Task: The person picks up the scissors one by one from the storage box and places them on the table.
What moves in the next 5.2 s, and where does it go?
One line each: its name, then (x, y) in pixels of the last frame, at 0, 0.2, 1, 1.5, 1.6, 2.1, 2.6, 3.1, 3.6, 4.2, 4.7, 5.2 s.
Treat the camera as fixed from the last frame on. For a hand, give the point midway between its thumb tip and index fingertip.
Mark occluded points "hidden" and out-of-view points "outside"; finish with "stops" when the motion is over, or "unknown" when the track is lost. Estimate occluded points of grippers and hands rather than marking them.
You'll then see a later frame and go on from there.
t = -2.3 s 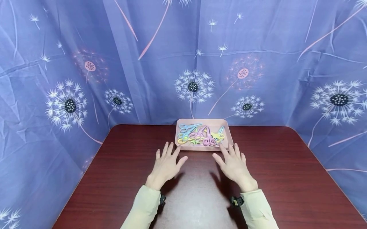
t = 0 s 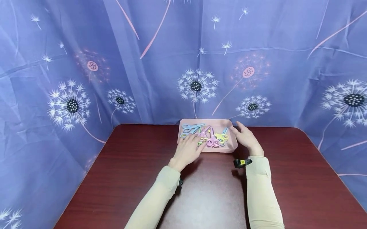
light pink scissors: (204, 132) (204, 132) (204, 132) (204, 132) (204, 132) (204, 132) (205, 132) (206, 132) (204, 130) (196, 131) (184, 135) (167, 140)
left hand: (205, 140) (205, 138) (200, 140) (200, 138) (200, 138) (200, 138) (201, 138) (201, 137) (199, 137) (192, 139) (182, 143) (165, 149)
right hand: (235, 124) (234, 126) (235, 131) stops

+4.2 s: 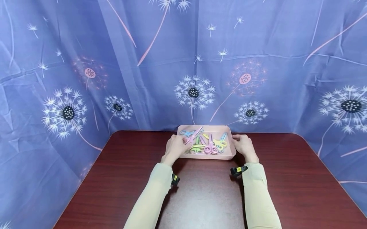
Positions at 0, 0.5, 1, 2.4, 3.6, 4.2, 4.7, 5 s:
light pink scissors: (193, 137) (181, 142) (163, 147) (138, 172) (130, 175) stops
left hand: (190, 145) (180, 150) (162, 155) (134, 181) (128, 182) (128, 181) (130, 179) (135, 173)

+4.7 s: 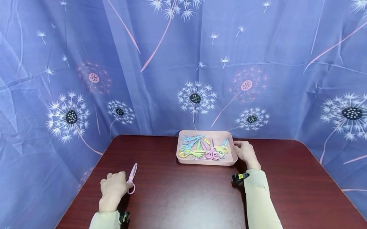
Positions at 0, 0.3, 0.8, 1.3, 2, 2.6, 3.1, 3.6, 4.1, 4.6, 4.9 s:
left hand: (131, 184) (136, 177) (154, 171) (170, 163) (178, 152) (186, 151) (189, 148) (189, 149) stops

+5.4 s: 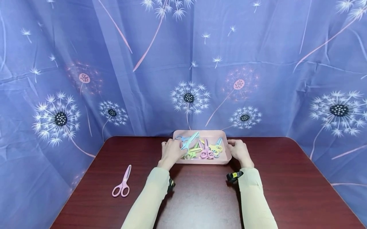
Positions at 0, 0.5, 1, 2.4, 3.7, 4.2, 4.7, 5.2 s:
light blue scissors: (188, 142) (182, 146) (172, 152) (148, 178) (145, 183) (145, 182) (145, 182) (146, 179)
left hand: (184, 151) (179, 155) (170, 161) (147, 186) (142, 189) (141, 188) (141, 188) (154, 178)

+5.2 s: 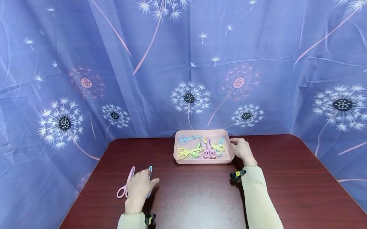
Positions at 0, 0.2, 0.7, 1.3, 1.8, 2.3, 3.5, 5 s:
purplish pink scissors: (209, 150) (209, 150) (209, 150) (209, 150) (209, 150) (211, 150) (204, 147) (177, 159)
left hand: (157, 178) (164, 171) (179, 158) (199, 154) (211, 153) (211, 151) (208, 152) (175, 167)

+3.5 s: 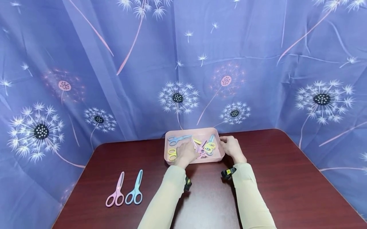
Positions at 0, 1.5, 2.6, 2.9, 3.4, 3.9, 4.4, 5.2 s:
purplish pink scissors: (195, 147) (167, 161) (152, 184) (153, 185) (153, 186) stops
left hand: (199, 151) (166, 169) (152, 194) (152, 195) (153, 196) (153, 195) (152, 194) (158, 176)

